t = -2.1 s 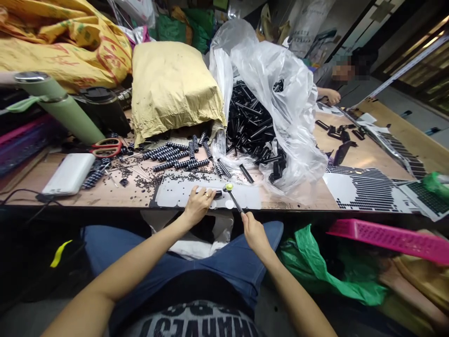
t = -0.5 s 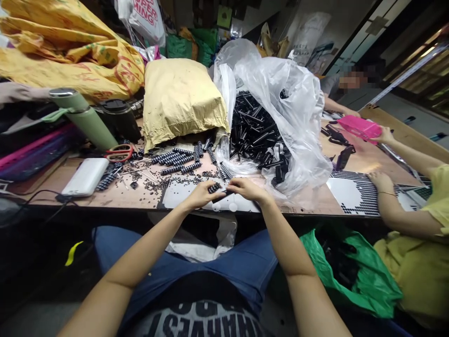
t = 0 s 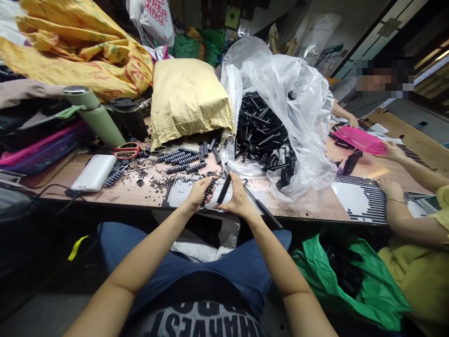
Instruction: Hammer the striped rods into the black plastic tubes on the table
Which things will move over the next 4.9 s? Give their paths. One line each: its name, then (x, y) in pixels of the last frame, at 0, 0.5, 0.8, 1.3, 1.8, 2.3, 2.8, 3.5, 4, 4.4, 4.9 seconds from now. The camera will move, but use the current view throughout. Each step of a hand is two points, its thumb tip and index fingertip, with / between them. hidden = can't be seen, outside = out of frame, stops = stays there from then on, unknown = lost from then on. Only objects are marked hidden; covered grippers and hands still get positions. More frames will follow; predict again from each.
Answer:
small hammer with yellow-green head: (260, 204) (260, 204) (260, 204) (255, 199) (240, 195) (241, 191) (252, 195) (267, 200) stops
striped rod: (208, 192) (212, 200) (214, 199) hidden hidden hidden hidden hidden hidden hidden hidden
black plastic tube: (224, 190) (217, 200) (218, 199) (218, 197) (214, 199) (218, 201) hidden hidden hidden hidden hidden
striped rod: hidden hidden hidden hidden hidden hidden (199, 166) (207, 179) (202, 191) (205, 200) (204, 198)
black plastic tube: hidden hidden hidden hidden hidden hidden hidden (217, 182) (217, 190) (211, 199) (208, 196)
left hand: (215, 178)/(219, 177) (219, 181)/(221, 186) (222, 182)/(225, 187) (215, 198)/(222, 192) (225, 206)/(226, 193) (222, 199)/(226, 194) (197, 172)/(198, 168) (218, 177)/(214, 179) (207, 176)/(212, 175) (209, 177)/(213, 182) (209, 176)/(215, 184)
right hand: (213, 207)/(228, 170) (208, 219)/(220, 179) (210, 214)/(221, 181) (253, 200)/(257, 200) (240, 207)/(238, 211) (247, 198)/(246, 204) (250, 173)/(248, 174) (216, 190)/(217, 182) (213, 208)/(219, 172) (206, 219)/(213, 178) (203, 212)/(209, 178)

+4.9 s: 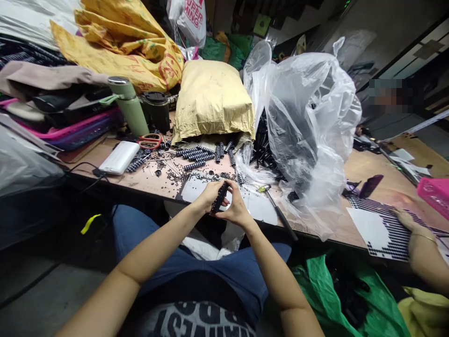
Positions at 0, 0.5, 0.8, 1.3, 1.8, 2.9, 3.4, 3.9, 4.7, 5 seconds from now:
small hammer with yellow-green head: (279, 212) (279, 212) (266, 204) (250, 202) (247, 201) hidden (279, 212) stops
striped rod: hidden hidden hidden hidden hidden (215, 175) (224, 186) (229, 192) (230, 210) hidden
black plastic tube: hidden hidden hidden hidden hidden hidden (234, 190) (253, 196) (235, 209) (236, 202)
left hand: (226, 178)/(230, 187) (223, 199)/(232, 194) (222, 198)/(229, 192) (237, 210)/(232, 191) (231, 202)/(232, 198) (228, 176)/(222, 181) (235, 189)/(226, 193) (236, 192)/(236, 189) (241, 189)/(240, 193) (241, 197)/(240, 190)
right hand: (216, 212)/(226, 180) (258, 206)/(268, 199) (270, 212)/(266, 219) (255, 219)/(249, 221) (253, 214)/(250, 221) (260, 173)/(259, 174) (240, 201)/(250, 182) (241, 207)/(258, 185) (227, 225)/(238, 188) (225, 215)/(239, 186)

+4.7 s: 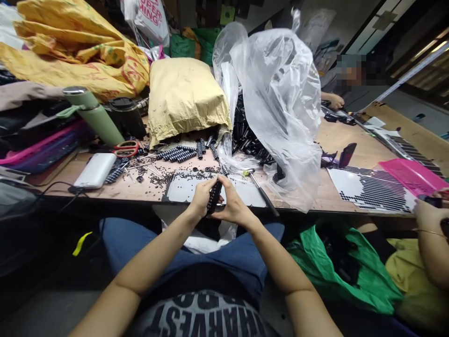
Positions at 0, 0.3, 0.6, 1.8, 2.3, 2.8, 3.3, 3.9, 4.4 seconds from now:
small hammer with yellow-green head: (262, 192) (262, 192) (262, 192) (220, 200) (253, 188) hidden hidden (256, 196) (256, 196)
striped rod: hidden hidden hidden hidden hidden (194, 160) (204, 173) (204, 186) (207, 193)
black plastic tube: hidden hidden hidden hidden hidden hidden (213, 179) (215, 189) (211, 192)
left hand: (219, 177)/(221, 182) (224, 185)/(223, 180) (219, 194)/(225, 188) (226, 202)/(227, 189) (197, 156)/(195, 156) (200, 157)/(199, 161) (219, 177)/(213, 178) (208, 169)/(213, 168) (212, 173)/(214, 178)
right hand: (212, 214)/(216, 176) (212, 205)/(221, 176) (241, 196)/(248, 185) (228, 212)/(227, 216) (254, 188)/(257, 189) (237, 152)/(236, 152) (219, 176)/(220, 168) (212, 203)/(217, 168) (209, 207)/(211, 171)

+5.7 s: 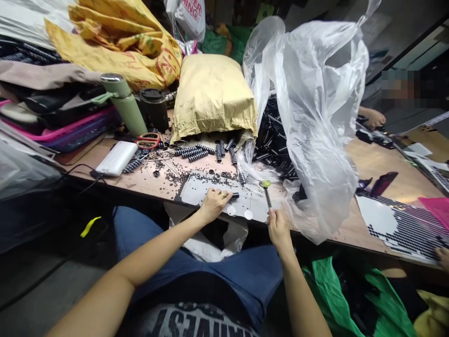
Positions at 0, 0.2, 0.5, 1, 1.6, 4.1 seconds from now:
small hammer with yellow-green head: (269, 201) (249, 212) (255, 202) (253, 199) (280, 209) (280, 209)
left hand: (223, 200)/(232, 195) (224, 201)/(232, 196) (241, 213)/(236, 192) (233, 201)/(237, 193) (211, 190)/(212, 177) (198, 188)/(201, 189)
right hand: (269, 211)/(266, 217) (255, 218)/(253, 228) (257, 217)/(251, 224) (257, 210)/(254, 219) (298, 189)/(316, 177) unknown

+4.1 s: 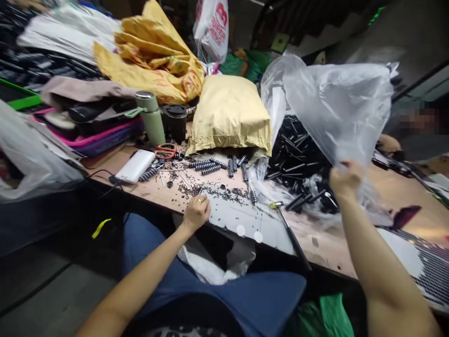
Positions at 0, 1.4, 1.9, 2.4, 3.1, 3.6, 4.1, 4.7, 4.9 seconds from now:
striped rod: hidden hidden (212, 175) (225, 202) (243, 204) (232, 221) (232, 225) (237, 226) hidden
black plastic tube: hidden hidden hidden hidden (252, 211) (253, 221) (241, 229) (241, 227) (241, 223)
left hand: (208, 205)/(211, 206) (209, 207)/(211, 204) (208, 180)/(210, 177) (231, 204)/(230, 197) (257, 213)/(248, 210) (245, 210)/(243, 211) (241, 205)/(243, 209) (248, 217)/(247, 215) (241, 226)/(245, 215)

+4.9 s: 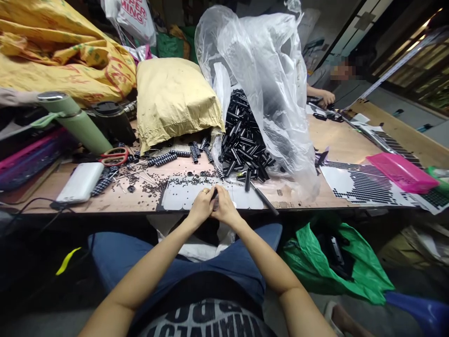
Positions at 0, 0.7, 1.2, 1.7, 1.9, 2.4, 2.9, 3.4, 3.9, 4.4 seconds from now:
small hammer with yellow-green head: (260, 194) (253, 145) (229, 200) (214, 194) (198, 214) (236, 197) (241, 204) stops
black plastic tube: (214, 195) (211, 197) (209, 198) (203, 200) (206, 205) (210, 225) hidden hidden hidden hidden
striped rod: hidden hidden hidden hidden hidden hidden hidden (194, 171) (192, 185) (186, 181)
black plastic tube: (247, 180) (247, 180) (247, 180) (247, 180) (247, 180) (247, 180) (241, 181) (220, 177) (212, 202) (224, 203)
left hand: (214, 198)/(216, 187) (208, 200)/(213, 193) (209, 204)/(215, 194) (224, 215)/(216, 193) (218, 209)/(217, 193) (212, 229)/(220, 221) (172, 161)/(170, 160) (200, 172)/(198, 172) (193, 190)/(193, 182) (190, 180)/(192, 177)
right hand: (213, 206)/(219, 183) (253, 154)/(254, 157) (234, 210)/(235, 217) (225, 209)/(226, 216) (215, 219)/(217, 224) (245, 195)/(247, 195) (239, 185)/(239, 184) (223, 183)/(224, 183) (208, 216)/(213, 185) (224, 213)/(228, 189)

